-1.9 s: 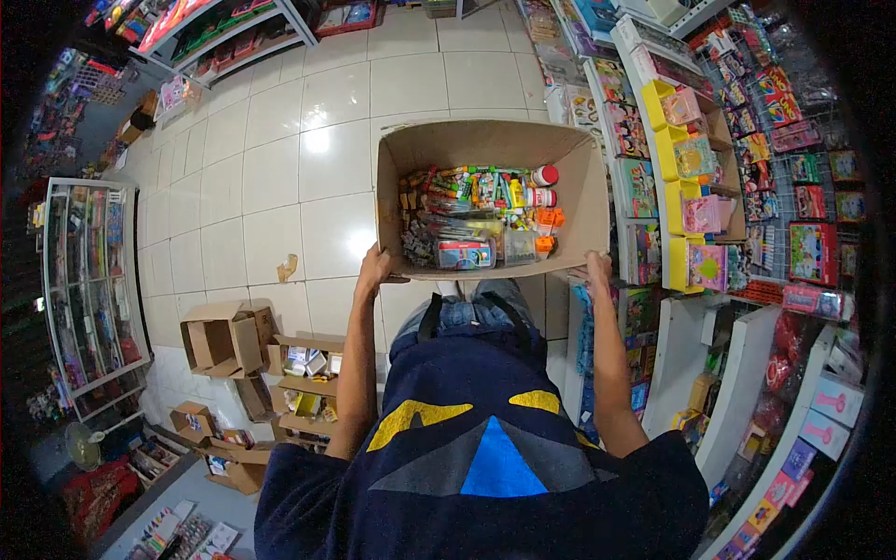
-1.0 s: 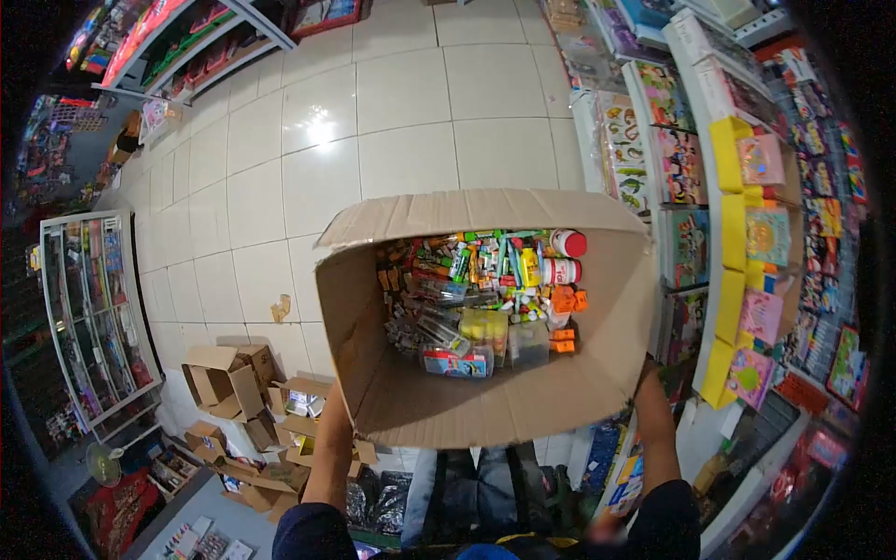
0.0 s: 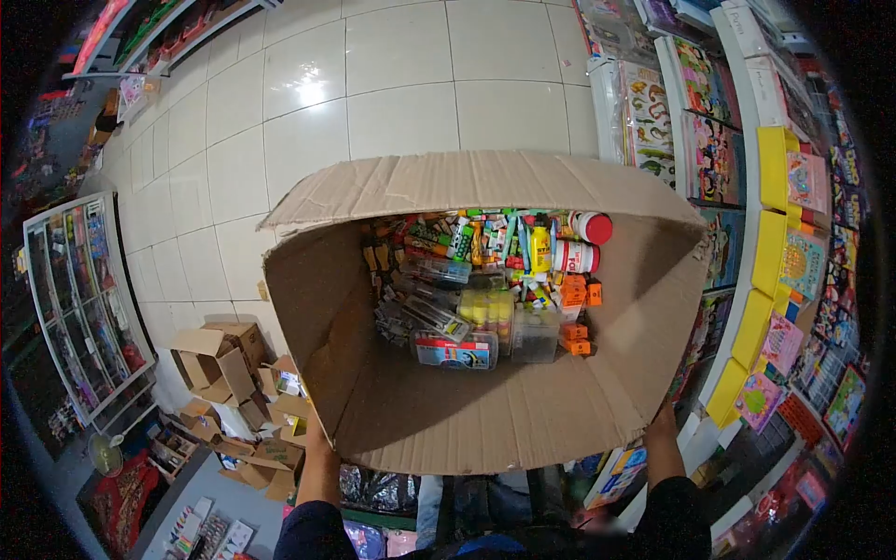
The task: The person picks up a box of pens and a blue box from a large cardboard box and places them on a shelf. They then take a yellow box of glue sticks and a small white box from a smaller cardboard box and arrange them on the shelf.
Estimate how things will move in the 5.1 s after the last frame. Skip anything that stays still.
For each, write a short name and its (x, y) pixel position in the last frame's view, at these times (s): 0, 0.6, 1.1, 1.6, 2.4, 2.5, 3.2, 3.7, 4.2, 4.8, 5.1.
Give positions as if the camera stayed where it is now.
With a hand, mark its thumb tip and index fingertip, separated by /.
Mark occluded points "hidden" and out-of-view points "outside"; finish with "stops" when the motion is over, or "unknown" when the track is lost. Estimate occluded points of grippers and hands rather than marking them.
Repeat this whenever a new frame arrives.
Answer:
clear pen box with red and blue label: (454, 350) (454, 350) (454, 350) (454, 350) (454, 350) (454, 350) (442, 359) (442, 388) (502, 523) (584, 557) outside
left hand: (333, 337)/(348, 337) (288, 311)/(304, 302) (344, 409)/(319, 378) (360, 411)/(341, 403) (361, 434)/(376, 431) (374, 438)/(377, 433) (402, 495)/(402, 488) (334, 488)/(326, 478) (452, 548)/(443, 549) outside outside/(701, 558)
right hand: (657, 364)/(649, 360) (661, 335)/(653, 330) (633, 378)/(666, 353) (629, 405)/(624, 385) (600, 464)/(604, 447) (558, 430)/(566, 412) (464, 370)/(472, 339) (483, 380)/(480, 362) (585, 504)/(566, 476) (599, 550)/(593, 534) (587, 537)/(584, 525)

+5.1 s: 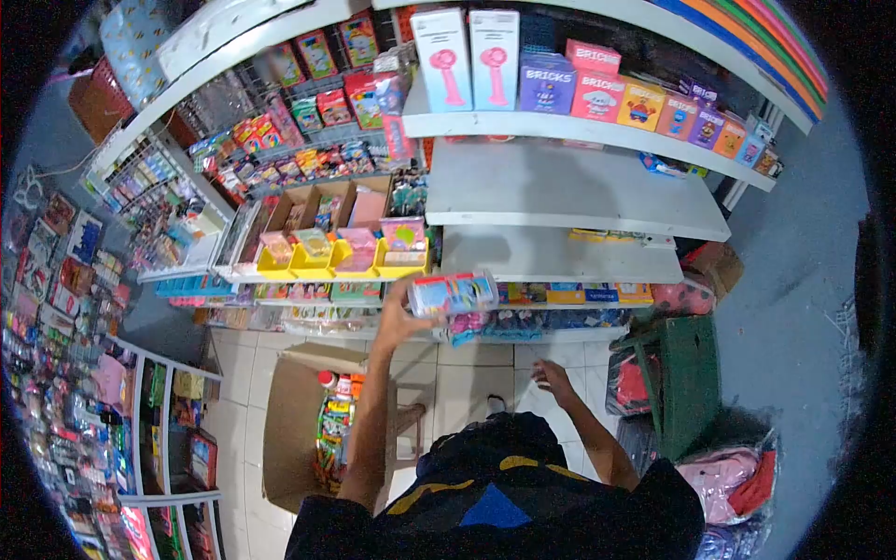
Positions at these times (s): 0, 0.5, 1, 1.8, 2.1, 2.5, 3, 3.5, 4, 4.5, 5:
clear pen box with red and blue label: (452, 294) (463, 185) (470, 161) (467, 148) stops
left hand: (440, 319)/(421, 278) (452, 207)/(437, 178) (454, 177)/(458, 167) (454, 159)/(456, 153) (453, 158)/(457, 150) (444, 168)/(438, 148) (364, 390)/(354, 380) (386, 497)/(359, 491) (354, 491)/(358, 494) (354, 474)/(361, 474) (360, 469)/(364, 469)
right hand: (540, 360)/(534, 364) (585, 406)/(581, 408) (552, 423)/(550, 421) (546, 422)/(547, 421) (549, 413)/(548, 413) (547, 410)/(547, 412) (541, 406)/(539, 409) (479, 359)/(483, 361) (467, 409)/(475, 410) (457, 419)/(463, 419) (487, 427)/(494, 426)

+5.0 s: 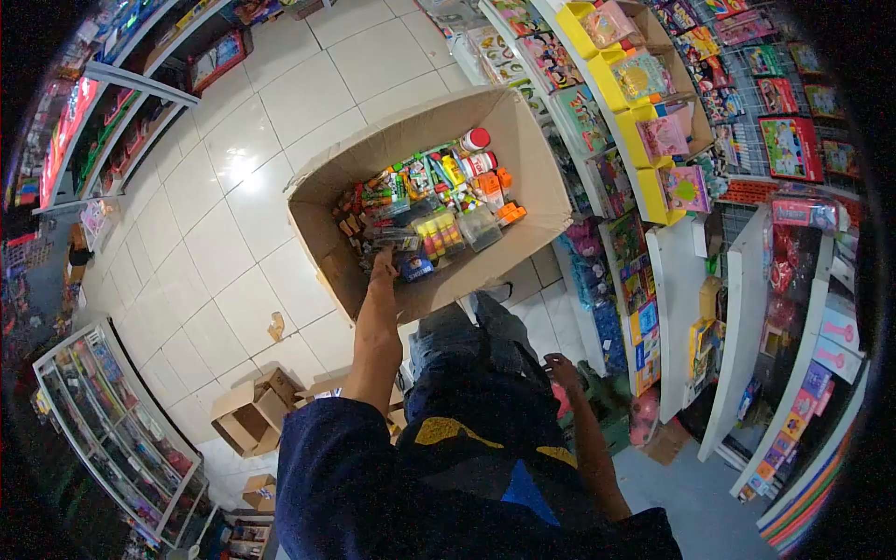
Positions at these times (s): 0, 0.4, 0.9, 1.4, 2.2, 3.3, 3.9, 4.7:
small blue box: (414, 265) (414, 265) (413, 261) (400, 262) (644, 343) (769, 492) (807, 455) (803, 436)
left hand: (395, 239)/(394, 240) (376, 225)/(382, 224) (407, 256)/(395, 248) (402, 267)/(385, 255) (608, 349)/(619, 317) (594, 306)/(591, 284) (599, 310)/(595, 289) (602, 332)/(602, 325)
right hand: (545, 357)/(543, 358) (536, 340)/(534, 340) (538, 342)/(535, 342) (532, 345)/(531, 343) (634, 356)/(652, 334) (759, 503)/(764, 514) (795, 472)/(806, 473) (797, 443)/(810, 431)

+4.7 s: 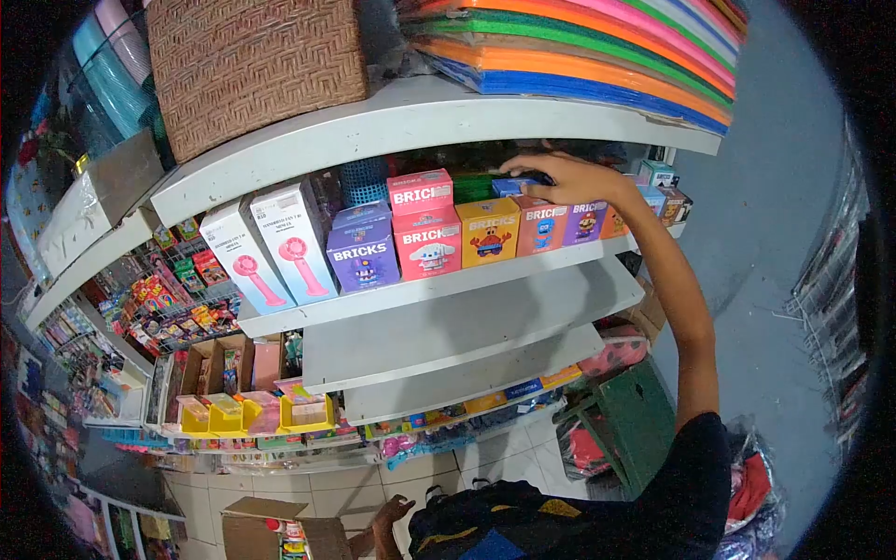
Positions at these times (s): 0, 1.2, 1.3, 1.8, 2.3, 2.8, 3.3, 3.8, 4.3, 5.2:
left hand: (408, 509)/(406, 504) (420, 515)/(413, 512) (420, 516)/(413, 514) (421, 510)/(416, 508) outside outside outside outside outside outside
right hand: (530, 196)/(505, 170) (544, 242)/(499, 188) (544, 243)/(495, 183) (522, 276)/(507, 221) (492, 471)/(491, 467) (511, 471)/(513, 474) (415, 511)/(417, 507) outside/(364, 559) outside outside

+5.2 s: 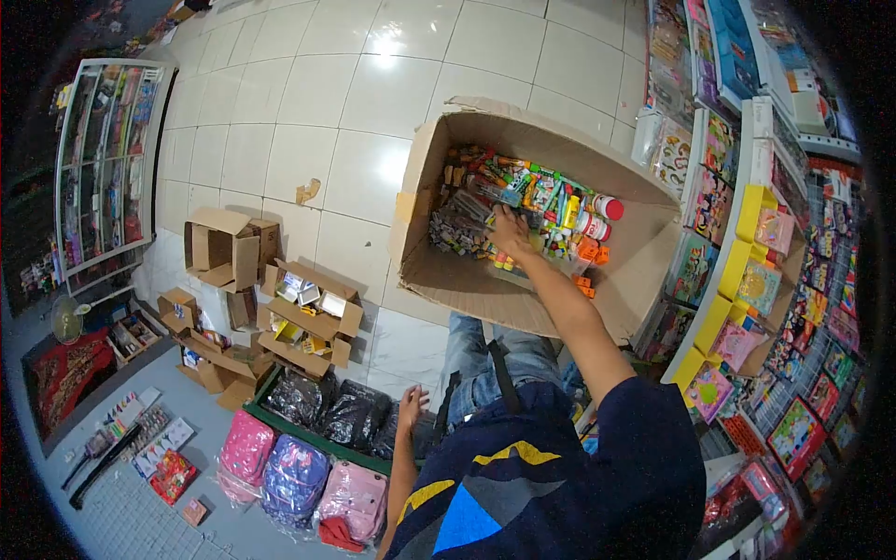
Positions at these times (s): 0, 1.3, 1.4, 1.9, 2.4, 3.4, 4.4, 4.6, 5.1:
bunch of clear plastic stationery cases: (483, 200) (463, 219) (461, 219) (459, 224) (473, 221) (566, 353) (632, 458) (641, 474) (700, 517)
left hand: (417, 386)/(419, 386) (423, 367)/(424, 363) (421, 369)/(422, 366) (420, 387)/(421, 384) (394, 353)/(394, 343) (522, 335)/(536, 301) (627, 449)/(638, 434) (636, 463)/(647, 449) (621, 432)/(626, 419)
right hand: (486, 232)/(497, 206) (475, 243)/(486, 213) (477, 244)/(482, 216) (476, 239)/(478, 231) (490, 224)/(483, 227) (608, 386)/(606, 360) (611, 482)/(637, 465) (621, 494)/(644, 480) (686, 516)/(699, 518)

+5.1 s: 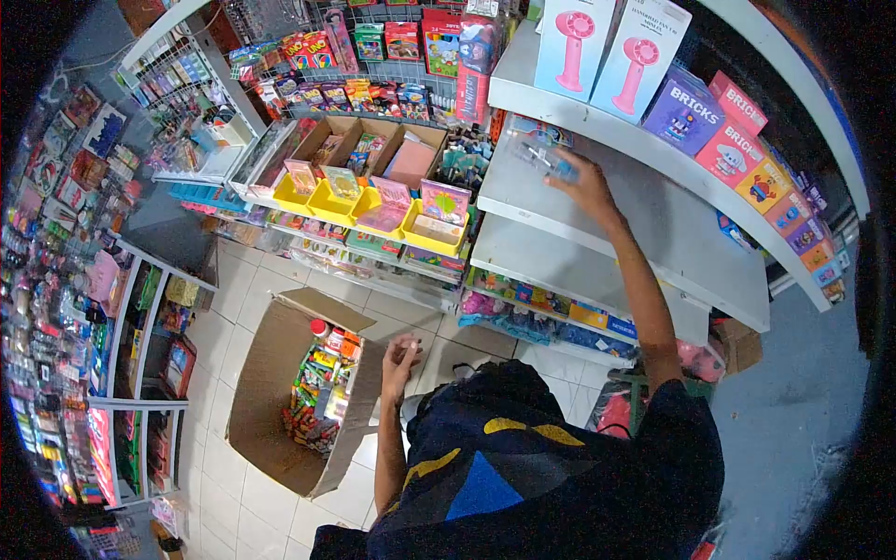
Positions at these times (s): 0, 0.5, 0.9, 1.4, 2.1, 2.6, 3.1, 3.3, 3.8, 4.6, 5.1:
bunch of clear plastic stationery cases: (542, 157) (535, 145) (534, 145) (536, 144) (534, 135) (533, 139) (531, 138) (512, 142) hidden hidden hidden
left hand: (414, 345)/(412, 336) (407, 370)/(404, 365) (414, 375)/(411, 371) (417, 381)/(412, 377) (427, 396)/(417, 390) (432, 398)/(422, 390) (423, 406)/(411, 397) (410, 421)/(405, 418) (429, 501)/(433, 503) (261, 455)/(249, 449) (329, 434)/(328, 427)
right hand: (548, 183)/(555, 150) (538, 161)/(543, 136) (537, 160)/(543, 139) (537, 158)/(543, 136) (539, 153)/(554, 121) (536, 164)/(551, 124) (536, 156)/(552, 123) (510, 165)/(516, 149) (402, 379)/(397, 374) (422, 393)/(424, 390) (487, 424)/(487, 423)

